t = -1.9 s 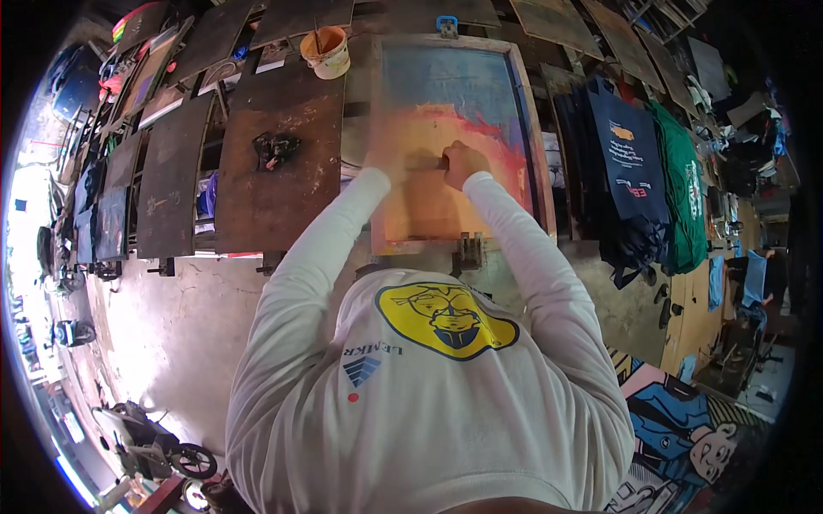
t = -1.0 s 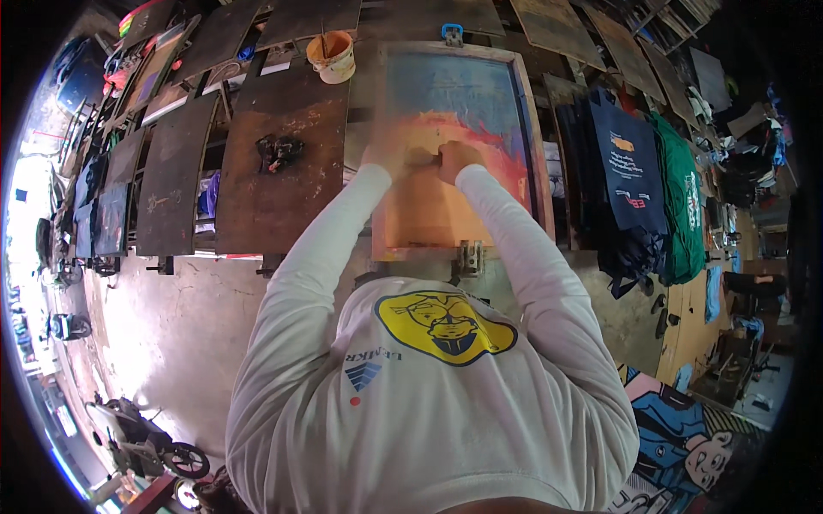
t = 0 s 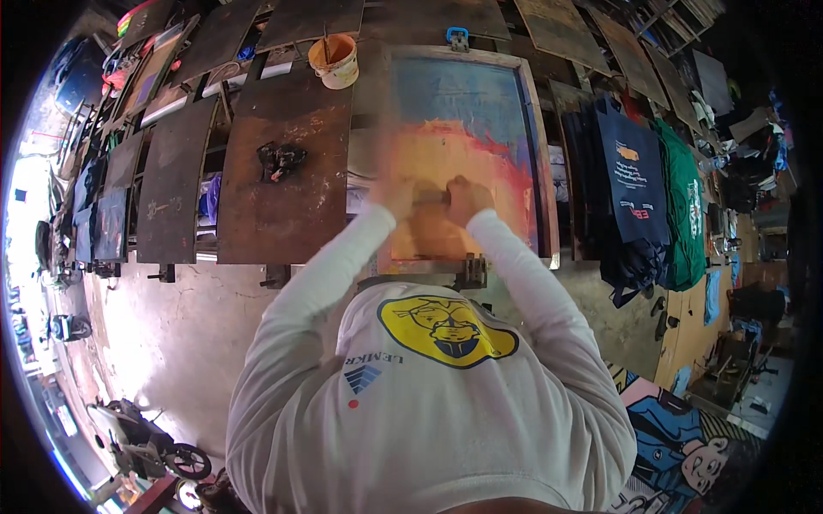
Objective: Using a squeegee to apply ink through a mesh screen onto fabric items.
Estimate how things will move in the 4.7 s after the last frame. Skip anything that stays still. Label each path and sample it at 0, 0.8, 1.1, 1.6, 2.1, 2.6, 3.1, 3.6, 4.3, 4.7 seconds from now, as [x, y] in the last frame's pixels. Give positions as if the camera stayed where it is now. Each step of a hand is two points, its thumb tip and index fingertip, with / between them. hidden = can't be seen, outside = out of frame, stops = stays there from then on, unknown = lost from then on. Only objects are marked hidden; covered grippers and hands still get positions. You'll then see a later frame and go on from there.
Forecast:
ink-stained wooden squeegee: [431, 198] [429, 181] [430, 205] [426, 159] [433, 150] [433, 217] [431, 146] [429, 133] [437, 226] [436, 227]
left hand: [413, 208]/[408, 188] [415, 188]/[408, 172] [419, 217]/[407, 207] [419, 169]/[411, 153] [430, 163]/[421, 146] [420, 222]/[410, 210] [420, 157]/[415, 139] [415, 145]/[408, 133] [421, 233]/[411, 216] [420, 232]/[412, 216]
right hand: [446, 200]/[453, 195] [446, 183]/[452, 179] [454, 208]/[454, 201] [447, 161]/[450, 159] [449, 156]/[453, 152] [448, 214]/[457, 205] [455, 154]/[457, 149] [442, 140]/[452, 134] [458, 229]/[465, 219] [456, 230]/[464, 219]

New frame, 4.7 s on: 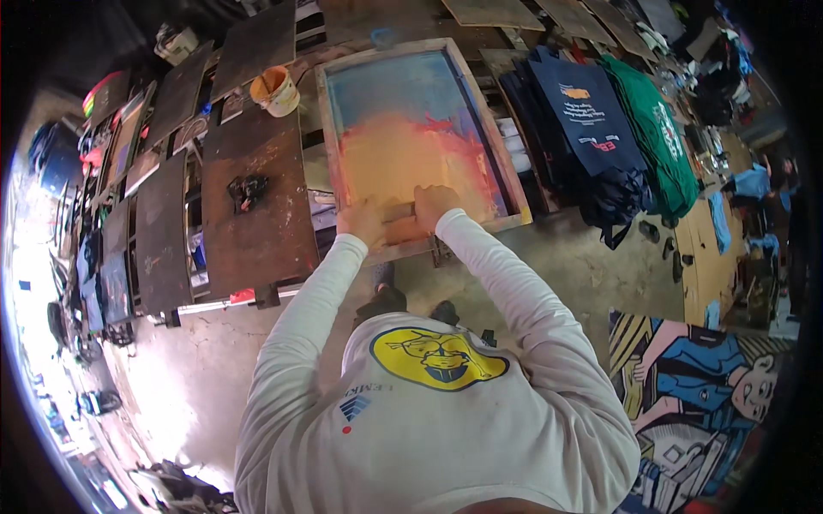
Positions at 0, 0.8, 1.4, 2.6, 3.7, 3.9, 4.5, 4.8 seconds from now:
ink-stained wooden squeegee: [399, 213] [436, 155] [457, 179] [412, 190] [469, 228] [443, 198] [391, 185] [370, 179]
left hand: [384, 222]/[373, 209] [426, 165]/[423, 148] [445, 170]/[451, 157] [401, 175]/[411, 166] [358, 264]/[354, 258] [334, 287]/[329, 282] [384, 223]/[365, 203] [398, 204]/[371, 205]
right hand: [418, 211]/[424, 199] [456, 170]/[464, 173] [454, 200]/[470, 209] [410, 214]/[424, 220] [449, 260]/[444, 255] [437, 239]/[432, 234] [421, 152]/[400, 143] [380, 147]/[362, 147]

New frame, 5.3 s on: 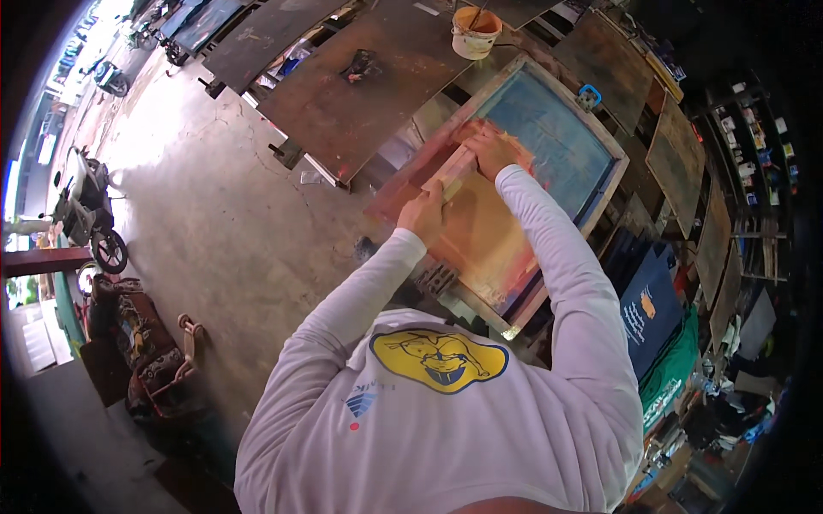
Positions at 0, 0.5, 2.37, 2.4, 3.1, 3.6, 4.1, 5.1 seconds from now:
ink-stained wooden squeegee: [453, 171] [451, 171] [463, 210] [464, 206] [443, 226] [437, 235] [458, 214] [478, 169]
left hand: [450, 206]/[437, 187] [444, 204]/[434, 192] [434, 199]/[440, 185] [439, 192]/[444, 179] [419, 221]/[424, 202] [416, 229]/[420, 211] [435, 207]/[437, 191] [458, 162]/[460, 145]
right hand: [475, 153]/[466, 146] [473, 153]/[467, 146] [477, 239]/[486, 234] [480, 232]/[491, 227] [460, 251]/[469, 247] [461, 256]/[465, 254] [475, 236]/[481, 234] [498, 194]/[502, 191]

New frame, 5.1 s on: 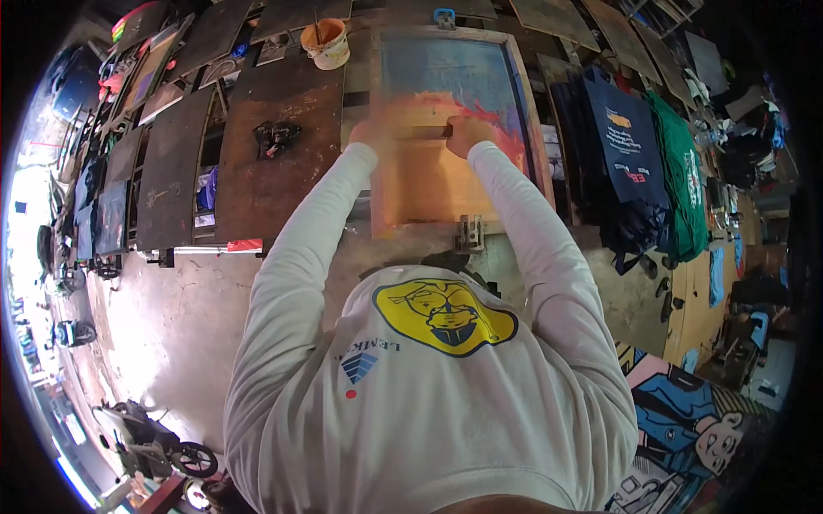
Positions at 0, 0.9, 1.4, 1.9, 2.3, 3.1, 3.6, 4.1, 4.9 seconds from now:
ink-stained wooden squeegee: [422, 132] [430, 118] [426, 115] [428, 172] [431, 176] [424, 103] [431, 188] [420, 99] [430, 105]
left hand: [404, 139]/[393, 127] [422, 130]/[415, 116] [416, 131]/[404, 116] [421, 192]/[413, 166] [425, 193]/[414, 169] [417, 115]/[396, 102] [412, 191]/[402, 181] [411, 114]/[391, 105] [422, 113]/[405, 103]
right hand: [451, 137]/[452, 133] [436, 127]/[457, 117] [429, 131]/[449, 116] [440, 181]/[458, 168] [449, 177]/[460, 172] [430, 112]/[451, 107] [452, 182]/[458, 178] [441, 104]/[446, 103] [451, 108]/[455, 108]

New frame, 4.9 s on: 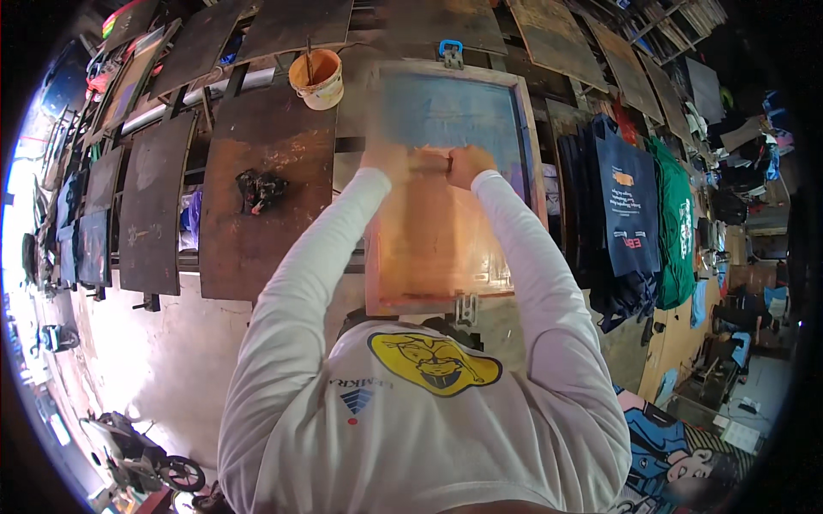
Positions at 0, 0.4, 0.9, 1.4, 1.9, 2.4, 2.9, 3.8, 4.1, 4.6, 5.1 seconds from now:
ink-stained wooden squeegee: [428, 163] [432, 254] [422, 159] [428, 210] [427, 192] [425, 241] [417, 161] [419, 195] [399, 177] [434, 202] [433, 192]
left hand: [420, 175]/[402, 160] [417, 264]/[403, 251] [416, 175]/[394, 158] [412, 218]/[401, 200] [420, 203]/[402, 187] [419, 256]/[394, 240] [411, 172]/[388, 157] [421, 228]/[405, 227] [414, 208]/[395, 208] [443, 238]/[429, 237] [431, 220]/[425, 208]
right hand: [451, 167]/[455, 165] [454, 250]/[462, 248] [446, 166]/[450, 163] [455, 213]/[457, 210] [449, 193]/[455, 192] [452, 243]/[454, 237] [443, 162]/[447, 159] [433, 177]/[428, 170] [402, 149]/[395, 150] [442, 172]/[431, 172] [452, 178]/[444, 174]

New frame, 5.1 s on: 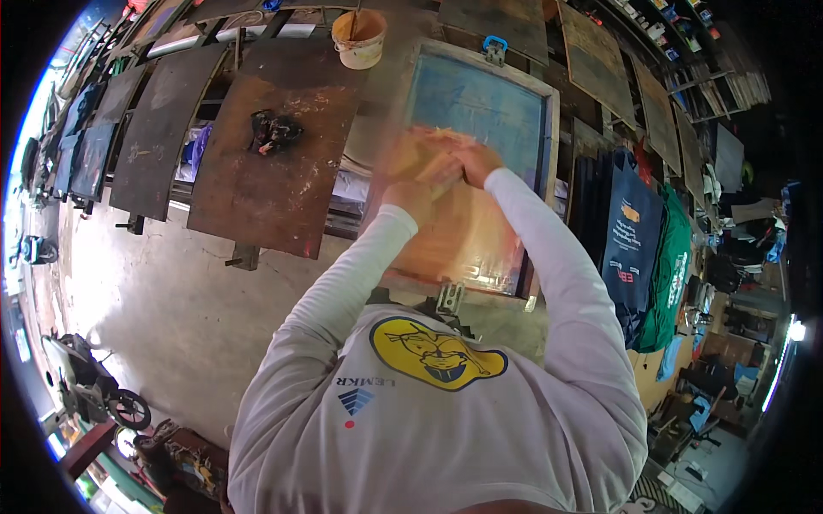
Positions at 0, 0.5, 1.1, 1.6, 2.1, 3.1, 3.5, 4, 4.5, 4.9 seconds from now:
ink-stained wooden squeegee: [440, 176] [447, 160] [427, 227] [414, 199] [440, 174] [452, 217] [439, 248] [483, 192] [438, 222] [471, 216]
left hand: [433, 202]/[429, 190] [427, 169]/[427, 147] [400, 236]/[402, 219] [390, 203]/[385, 190] [430, 181]/[428, 164] [435, 230]/[428, 220] [410, 240]/[409, 230] [470, 185]/[474, 178] [422, 201]/[424, 194] [468, 191]/[471, 185]
right hand: [461, 167]/[454, 162] [471, 167]/[475, 166] [450, 237]/[460, 236] [441, 212]/[447, 208] [464, 186]/[472, 182] [479, 215]/[484, 211] [466, 256]/[474, 251] [502, 210]/[505, 210] [456, 249]/[458, 252] [468, 249]/[472, 245]

